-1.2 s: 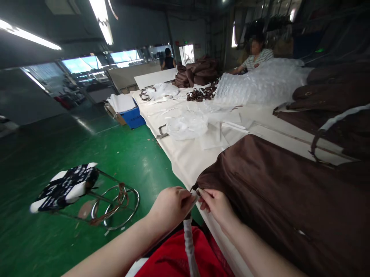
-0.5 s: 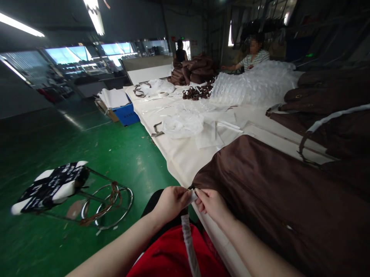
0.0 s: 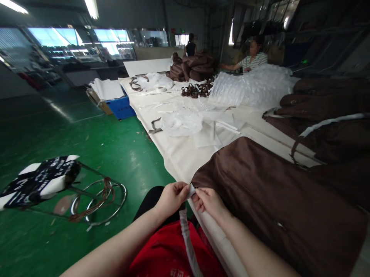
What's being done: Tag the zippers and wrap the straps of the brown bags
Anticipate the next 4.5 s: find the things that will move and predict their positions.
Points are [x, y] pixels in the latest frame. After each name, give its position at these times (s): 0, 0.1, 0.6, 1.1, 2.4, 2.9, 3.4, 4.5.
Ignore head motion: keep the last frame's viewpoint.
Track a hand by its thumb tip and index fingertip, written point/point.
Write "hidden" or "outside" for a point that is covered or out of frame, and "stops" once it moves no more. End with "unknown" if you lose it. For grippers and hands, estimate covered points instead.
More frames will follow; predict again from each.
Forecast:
brown shoulder bag: [275, 196] [274, 197] [275, 198] [275, 198] hidden hidden [261, 202] [261, 197]
white wrapping strip: [191, 191] [191, 191] [192, 192] [192, 194] hidden hidden [188, 193] [182, 195]
left hand: [191, 186]/[189, 197] [190, 188]/[190, 198] [189, 199]/[193, 194] [188, 196]/[191, 197] unknown

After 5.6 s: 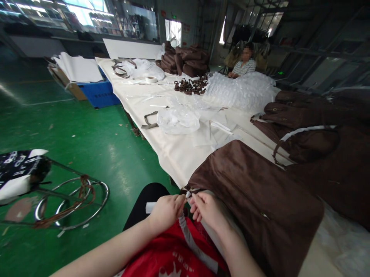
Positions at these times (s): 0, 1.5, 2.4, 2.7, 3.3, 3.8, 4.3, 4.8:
brown shoulder bag: [257, 192] [259, 196] hidden hidden [239, 179] [239, 180] hidden hidden
white wrapping strip: [187, 197] [177, 206] hidden hidden hidden hidden hidden hidden
right hand: [191, 194]/[190, 204] [186, 193]/[185, 204] [328, 264]/[315, 272] outside outside [307, 249]/[304, 241] unknown

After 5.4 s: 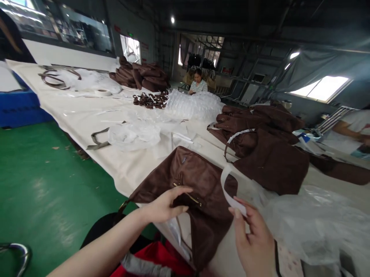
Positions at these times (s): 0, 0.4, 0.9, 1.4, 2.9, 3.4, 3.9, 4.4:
white wrapping strip: [227, 191] [165, 208] [153, 202] [133, 221] [151, 232] [167, 223] stops
left hand: [187, 212]/[194, 194] [174, 195]/[174, 203] [162, 192]/[163, 189] [151, 197]/[153, 198] [159, 234]/[154, 238] [173, 227]/[168, 230] [180, 219]/[175, 224] [184, 218]/[173, 227]
right hand: [238, 213]/[237, 202] [170, 258]/[160, 256] [192, 218]/[187, 221] [197, 205]/[197, 207] [191, 213]/[190, 213] [185, 212]/[181, 220] [193, 208]/[185, 207] [190, 213]/[188, 232]

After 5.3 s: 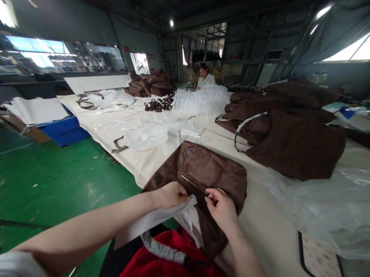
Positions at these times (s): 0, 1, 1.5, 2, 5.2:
white wrapping strip: [159, 218] [171, 220] [175, 214] [179, 215] [186, 208]
left hand: [191, 199]/[179, 202] [204, 198]/[193, 202] [205, 193]/[196, 198] [207, 192]/[201, 198] [205, 195]/[201, 205]
right hand: [209, 198]/[206, 193] [212, 199]/[207, 193] [215, 199]/[210, 192] [213, 194]/[211, 202] [271, 248]/[271, 254]

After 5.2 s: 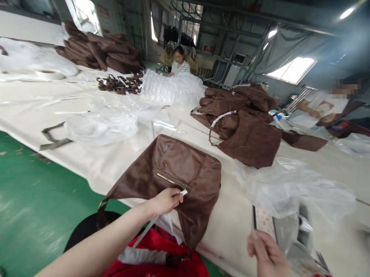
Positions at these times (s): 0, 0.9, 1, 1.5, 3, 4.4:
brown shoulder bag: [176, 173] [176, 173] [176, 173] [176, 173] [176, 173] [166, 171]
white wrapping strip: [165, 209] [169, 207] [166, 209] [163, 226] [170, 222] [149, 191]
left hand: [186, 193]/[181, 202] [183, 194]/[179, 204] [183, 193]/[178, 203] [182, 204]/[176, 212] [182, 204]/[179, 209] unknown
right hand: [241, 227]/[239, 231] [182, 200]/[182, 203] [182, 202]/[181, 204] [178, 204]/[178, 208] [183, 204]/[183, 215] [200, 186]/[188, 183]

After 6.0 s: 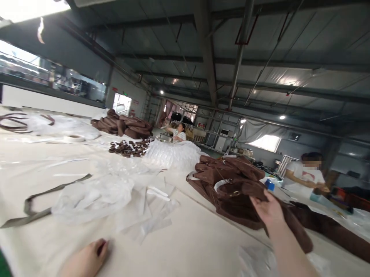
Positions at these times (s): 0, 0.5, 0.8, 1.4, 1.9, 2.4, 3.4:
brown shoulder bag: [260, 206] [213, 261] outside outside outside stops

